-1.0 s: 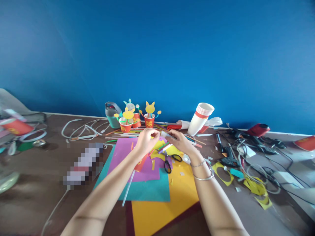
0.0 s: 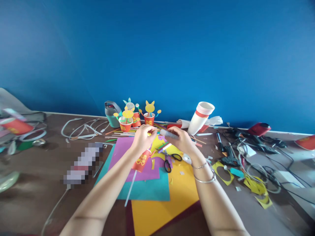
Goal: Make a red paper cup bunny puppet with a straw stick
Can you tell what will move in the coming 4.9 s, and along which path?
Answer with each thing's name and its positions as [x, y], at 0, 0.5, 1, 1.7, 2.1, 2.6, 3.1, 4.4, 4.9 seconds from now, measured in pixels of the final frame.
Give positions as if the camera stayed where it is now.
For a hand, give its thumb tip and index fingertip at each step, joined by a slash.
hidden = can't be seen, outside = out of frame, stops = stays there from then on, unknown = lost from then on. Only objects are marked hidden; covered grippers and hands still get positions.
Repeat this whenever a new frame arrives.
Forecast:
yellow paper bunny ear: [150, 134] [151, 135] [152, 136] [150, 134] [151, 134] [157, 138] [150, 134] [153, 131] [156, 131]
left hand: [155, 131]/[157, 133] [158, 131]/[159, 134] [159, 131]/[160, 134] [156, 129]/[158, 131] [157, 130]/[159, 132] [161, 133]/[163, 135] [156, 129]/[158, 130] [159, 130]/[159, 132] [162, 131]/[161, 132]

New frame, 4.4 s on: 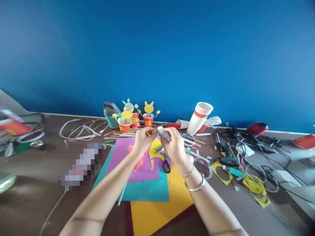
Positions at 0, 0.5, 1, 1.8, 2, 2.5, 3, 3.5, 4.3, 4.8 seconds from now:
gray glue stick: [164, 134] [165, 133] [166, 132] [167, 133] [167, 134] [167, 134] [168, 134] [169, 133] [178, 132] [178, 143]
left hand: [158, 131]/[158, 133] [161, 132]/[160, 133] [158, 130]/[158, 131] [155, 127]/[155, 128] [156, 131]/[158, 132] [155, 131]/[158, 133] [156, 130]/[158, 133] [154, 128]/[155, 129] [153, 127]/[154, 127] [154, 132]/[158, 124]
right hand: [163, 136]/[162, 133] [164, 135]/[161, 130] [164, 134]/[165, 130] [165, 135]/[163, 130] [165, 136]/[163, 132] [165, 137]/[162, 132] [164, 136]/[163, 133] [167, 133]/[166, 130] [176, 131]/[175, 133] [180, 141]/[179, 139]

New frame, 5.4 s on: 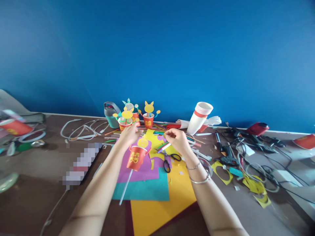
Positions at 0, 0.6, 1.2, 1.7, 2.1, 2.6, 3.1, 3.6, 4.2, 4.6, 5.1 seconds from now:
red paper cup bunny puppet with straw: [136, 158] [150, 159] [158, 162] [161, 163] [164, 163] [167, 163] [168, 163] stops
yellow paper bunny ear: [165, 134] [165, 132] [167, 131] [168, 130] [168, 130] [168, 130] [169, 131] stops
left hand: [143, 131]/[141, 126] [156, 137]/[155, 128] [162, 138]/[160, 128] [165, 138]/[162, 133] [166, 137]/[163, 137] [167, 138]/[163, 138] [167, 137]/[162, 139] [168, 138]/[162, 139] [168, 138]/[163, 139] [169, 136]/[166, 137] [168, 136]/[163, 139]
right hand: [166, 136]/[164, 137] [167, 133]/[167, 132] [168, 131]/[167, 131] [168, 131]/[167, 131] [168, 131]/[166, 131] [169, 130]/[166, 131] [167, 135]/[166, 131] [168, 135]/[166, 129] [168, 135]/[168, 131] [168, 135]/[169, 130] [168, 135]/[169, 128]

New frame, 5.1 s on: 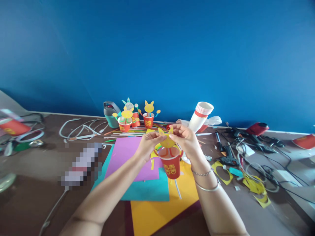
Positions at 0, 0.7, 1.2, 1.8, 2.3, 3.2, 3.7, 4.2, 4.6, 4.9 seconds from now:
red paper cup bunny puppet with straw: [171, 164] [171, 163] [171, 162] [172, 162] [166, 146] [164, 139] [176, 152] [175, 152] [173, 152] [170, 148]
yellow paper bunny ear: [171, 131] [171, 130] [172, 130] [173, 129] [162, 120] [173, 108] [185, 123] [184, 123] [183, 124] [177, 116]
left hand: [168, 136]/[163, 139] [168, 136]/[163, 139] [168, 135]/[163, 137] [169, 135]/[164, 138] [159, 128]/[156, 131] [166, 134]/[166, 128] [173, 149]/[166, 128] [174, 151]/[166, 129] [175, 151]/[167, 131] [169, 143]/[165, 132]
right hand: [168, 135]/[170, 128] [169, 134]/[173, 127] [169, 133]/[173, 126] [168, 133]/[174, 123] [168, 152]/[164, 132] [175, 127]/[169, 126] [176, 125]/[178, 133] [171, 130]/[171, 133] [170, 131]/[176, 138] unknown

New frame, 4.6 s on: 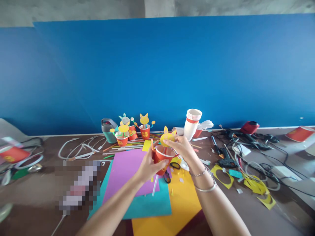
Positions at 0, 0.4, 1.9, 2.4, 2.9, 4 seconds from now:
red paper cup bunny puppet with straw: [162, 159] [159, 156] [149, 166] stops
yellow paper bunny ear: [174, 132] [167, 126] hidden hidden hidden hidden
small yellow paper circle: hidden hidden [137, 162] [147, 143] [149, 144] hidden
left hand: [168, 159]/[161, 140] [163, 152]/[160, 142] [136, 169]/[138, 168] [153, 149]/[149, 149] [153, 148]/[152, 146] [170, 172]/[174, 173]

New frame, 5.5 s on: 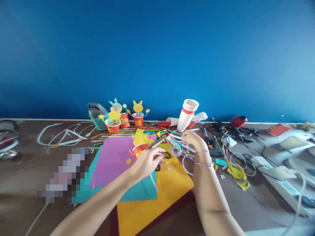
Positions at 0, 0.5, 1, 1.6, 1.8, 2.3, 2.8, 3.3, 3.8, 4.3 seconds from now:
thin white tape roll: [188, 164] [188, 164] [190, 155] [154, 126] [151, 126] [158, 126] [150, 124] [151, 124] [151, 126] [159, 124]
small yellow paper circle: hidden hidden hidden [150, 129] hidden hidden hidden [144, 137] [143, 131] [142, 125]
left hand: [164, 158]/[166, 153] [160, 153]/[163, 153] [161, 146]/[159, 147] [151, 132]/[151, 129] [148, 129]/[149, 130] [158, 137]/[154, 136] [156, 131]/[152, 134] [152, 133]/[155, 128] [150, 131]/[151, 132] [142, 125]/[141, 127]
right hand: [182, 140]/[181, 141] [187, 152]/[187, 152] [189, 152]/[190, 156] [161, 131]/[162, 136] [156, 133]/[154, 136] [163, 123]/[165, 127] [153, 135]/[150, 134] [154, 134]/[151, 134] [153, 133]/[148, 131] [164, 125]/[163, 133]

